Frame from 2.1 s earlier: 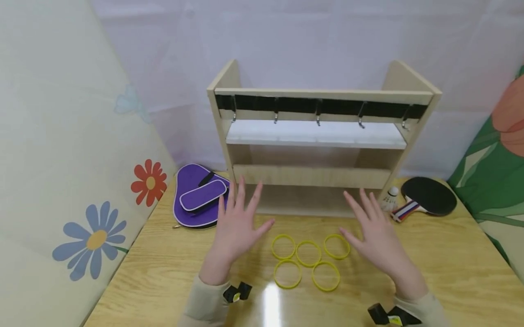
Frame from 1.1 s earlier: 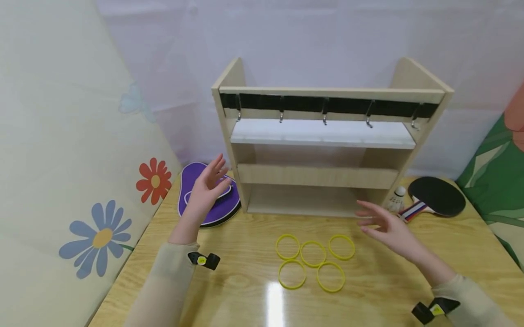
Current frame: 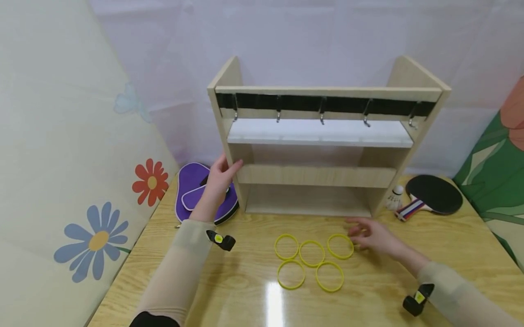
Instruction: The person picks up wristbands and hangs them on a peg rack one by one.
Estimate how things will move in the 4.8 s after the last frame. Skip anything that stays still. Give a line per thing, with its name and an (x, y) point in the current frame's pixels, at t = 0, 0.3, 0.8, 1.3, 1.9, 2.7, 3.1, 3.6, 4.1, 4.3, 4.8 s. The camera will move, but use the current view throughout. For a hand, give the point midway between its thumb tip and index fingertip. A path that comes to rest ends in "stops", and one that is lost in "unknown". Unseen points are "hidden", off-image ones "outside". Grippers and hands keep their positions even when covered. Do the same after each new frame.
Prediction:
yellow wristband: (341, 246) (341, 246) (340, 247) (341, 248) (343, 239) (328, 218) (317, 195) (296, 168) (267, 150) (255, 142) (244, 128)
right hand: (329, 229) (328, 231) (327, 235) (328, 236) (330, 227) (320, 209) (311, 188) (292, 164) (266, 149) (255, 144) (244, 134)

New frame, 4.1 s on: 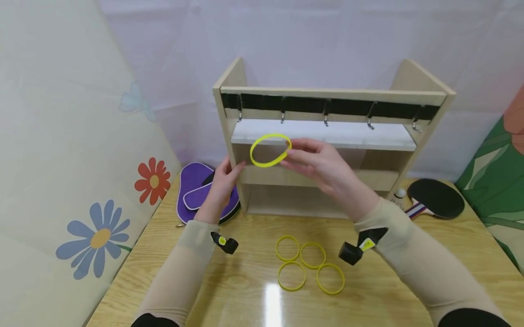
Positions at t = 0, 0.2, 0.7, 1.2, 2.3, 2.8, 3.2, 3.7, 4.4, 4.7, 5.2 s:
yellow wristband: (270, 151) (259, 143) (247, 128) (245, 135) stops
right hand: (270, 149) (258, 144) (247, 135) (244, 141) (251, 152) (272, 175) (288, 196) (301, 218) (303, 235) (302, 237) (300, 240)

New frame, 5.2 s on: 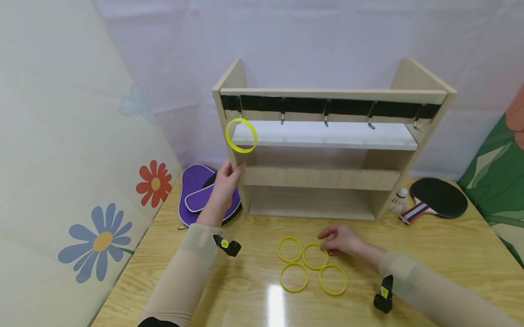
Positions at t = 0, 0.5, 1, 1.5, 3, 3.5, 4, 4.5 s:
yellow wristband: (315, 256) (316, 254) (317, 240) (316, 227) (295, 164) (285, 141) (286, 133) (286, 136)
right hand: (301, 241) (303, 238) (307, 230) (309, 219) (294, 164) (283, 145) (283, 142) (280, 145)

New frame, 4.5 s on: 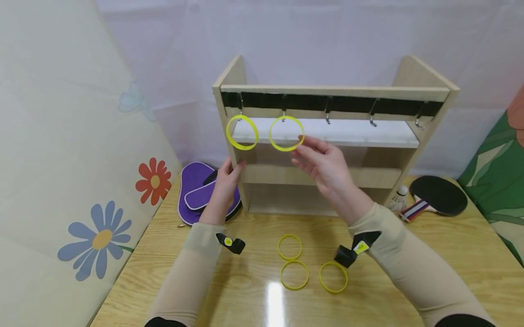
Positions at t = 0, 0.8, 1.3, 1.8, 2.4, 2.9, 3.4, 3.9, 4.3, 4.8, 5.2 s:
yellow wristband: (333, 277) (333, 277) (333, 277) (333, 277) (333, 277) (333, 277) (333, 277) (333, 278) (335, 278) (340, 260) (345, 242)
right hand: (281, 143) (294, 159) (305, 181) (310, 206) (317, 233) (320, 248) (319, 255) (318, 261) (319, 259) (327, 245) (333, 230)

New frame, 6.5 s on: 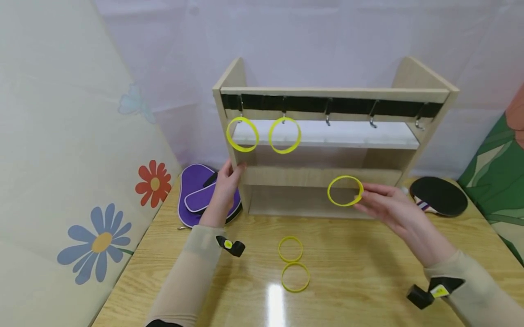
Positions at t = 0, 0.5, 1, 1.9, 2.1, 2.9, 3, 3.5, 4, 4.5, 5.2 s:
yellow wristband: (346, 191) (330, 171) (330, 149) (327, 137) stops
right hand: (343, 188) (328, 169) (325, 150) (321, 143) (319, 144) (318, 150) (318, 153) (312, 176) (302, 204) (293, 230) (288, 249)

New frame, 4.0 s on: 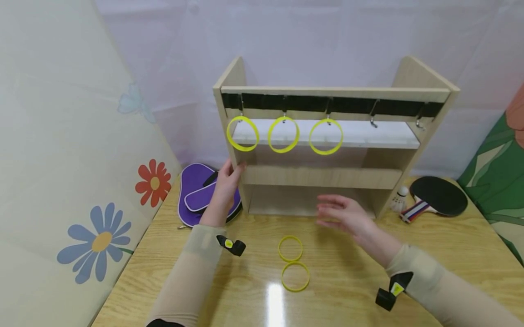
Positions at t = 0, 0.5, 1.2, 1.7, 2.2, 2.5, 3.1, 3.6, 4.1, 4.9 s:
yellow wristband: (296, 276) (296, 276) (296, 276) (296, 276) (296, 276) (296, 276) (297, 277) (303, 277) (305, 262) (322, 237)
right hand: (302, 203) (293, 230) (288, 249) (287, 254) (287, 258) (286, 261) (286, 263) (288, 260) (293, 249) (313, 230)

